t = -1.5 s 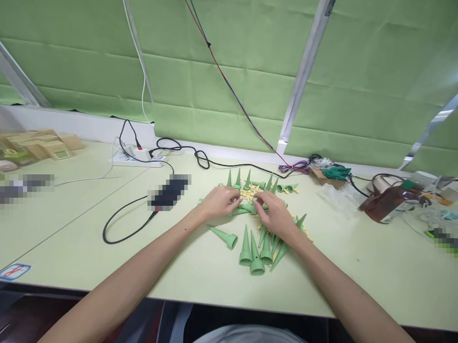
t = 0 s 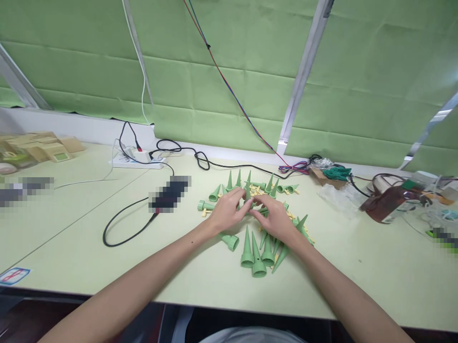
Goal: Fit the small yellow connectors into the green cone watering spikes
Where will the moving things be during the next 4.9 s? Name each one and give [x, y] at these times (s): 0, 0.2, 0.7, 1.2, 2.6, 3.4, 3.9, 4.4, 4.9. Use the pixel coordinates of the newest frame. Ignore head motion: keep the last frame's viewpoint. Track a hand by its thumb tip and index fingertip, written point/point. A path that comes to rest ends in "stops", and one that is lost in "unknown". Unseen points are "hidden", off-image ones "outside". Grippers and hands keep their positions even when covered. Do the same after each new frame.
green cone watering spike: [242, 206] [244, 205] [250, 208] [251, 209] [248, 210] [246, 213] [246, 213] [245, 211] [244, 209]
small yellow connector: [296, 189] [296, 189] [296, 189] [296, 189] hidden [296, 188] [293, 190] [298, 182] [254, 199]
left hand: [251, 199]/[246, 205] [249, 198]/[243, 203] [254, 213]/[242, 218] [253, 217]/[243, 219] [254, 208]/[248, 214] [252, 206]/[245, 213] [252, 207]/[246, 209] [252, 207]/[246, 213] [251, 208]/[244, 213]
right hand: [252, 210]/[251, 202] [254, 210]/[252, 202] [261, 207]/[256, 204] [259, 209]/[255, 208] [285, 188]/[281, 190] [296, 186]/[293, 189] [293, 188]/[290, 192] [297, 182]/[295, 187] [260, 202]/[260, 208]

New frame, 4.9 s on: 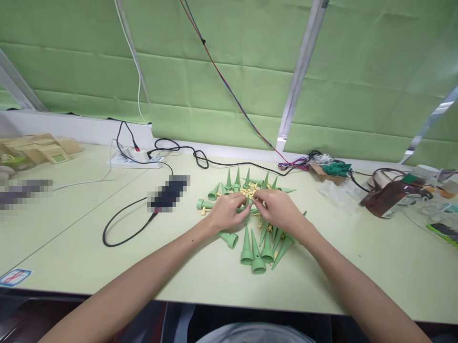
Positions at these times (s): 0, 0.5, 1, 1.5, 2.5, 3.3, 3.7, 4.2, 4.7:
small yellow connector: [253, 197] [252, 205] [252, 211] stops
right hand: [258, 200]/[258, 206] [258, 213]/[259, 217] [257, 213]/[258, 217] [254, 211]/[254, 216] [252, 214]/[253, 219] [254, 210]/[249, 211] [256, 208]/[252, 210] [254, 209]/[252, 213] [254, 210]/[252, 214]

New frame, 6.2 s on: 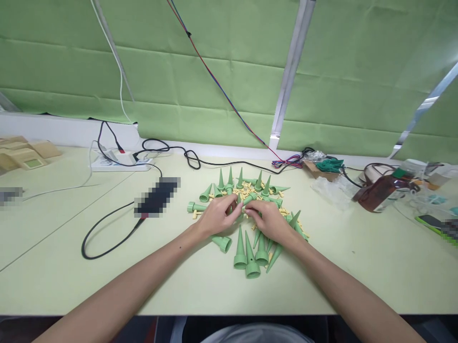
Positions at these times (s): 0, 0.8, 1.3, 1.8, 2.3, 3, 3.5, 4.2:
small yellow connector: [244, 211] [244, 207] [244, 208] [245, 208] [246, 206] [249, 201] [254, 196] [252, 201]
left hand: [242, 205]/[234, 212] [239, 201]/[234, 208] [240, 202]/[234, 209] [241, 204]/[235, 211] [242, 204]/[235, 210] [245, 209]/[243, 210] [245, 210]/[248, 206] [243, 205]/[244, 200]
right hand: [248, 210]/[249, 218] [250, 206]/[245, 210] [247, 209]/[246, 213] [249, 209]/[253, 218] [248, 206]/[251, 216] [253, 202]/[254, 212] [254, 198]/[254, 202] [253, 201]/[251, 204]

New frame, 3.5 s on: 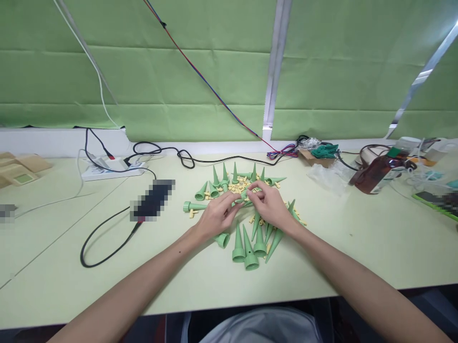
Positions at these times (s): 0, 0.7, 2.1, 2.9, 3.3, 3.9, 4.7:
small yellow connector: [248, 191] [247, 196] hidden hidden hidden [241, 211] [241, 211]
left hand: [240, 206]/[243, 201] [237, 201]/[238, 196] [235, 208]/[247, 208] [242, 200]/[239, 205] [240, 195]/[239, 200] [242, 198]/[236, 209] [242, 196]/[236, 207]
right hand: [248, 193]/[248, 196] [247, 196]/[246, 199] [249, 189]/[262, 206] [247, 194]/[256, 209] [244, 198]/[253, 210] [238, 215]/[246, 217] [237, 213]/[248, 216]

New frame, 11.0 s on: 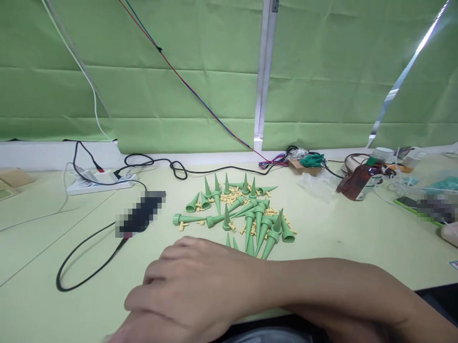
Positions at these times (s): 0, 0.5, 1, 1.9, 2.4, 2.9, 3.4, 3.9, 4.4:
small yellow connector: [201, 223] [201, 223] [201, 223] hidden hidden [201, 217] [228, 217] [232, 217] [231, 221]
right hand: outside/[143, 317] [141, 281]/[154, 267] [232, 212]/[224, 210] [238, 215]/[235, 219] [239, 215]/[237, 220] [237, 216]/[235, 223] [232, 227]/[232, 223] [236, 224]/[229, 214] [233, 225]/[229, 223]

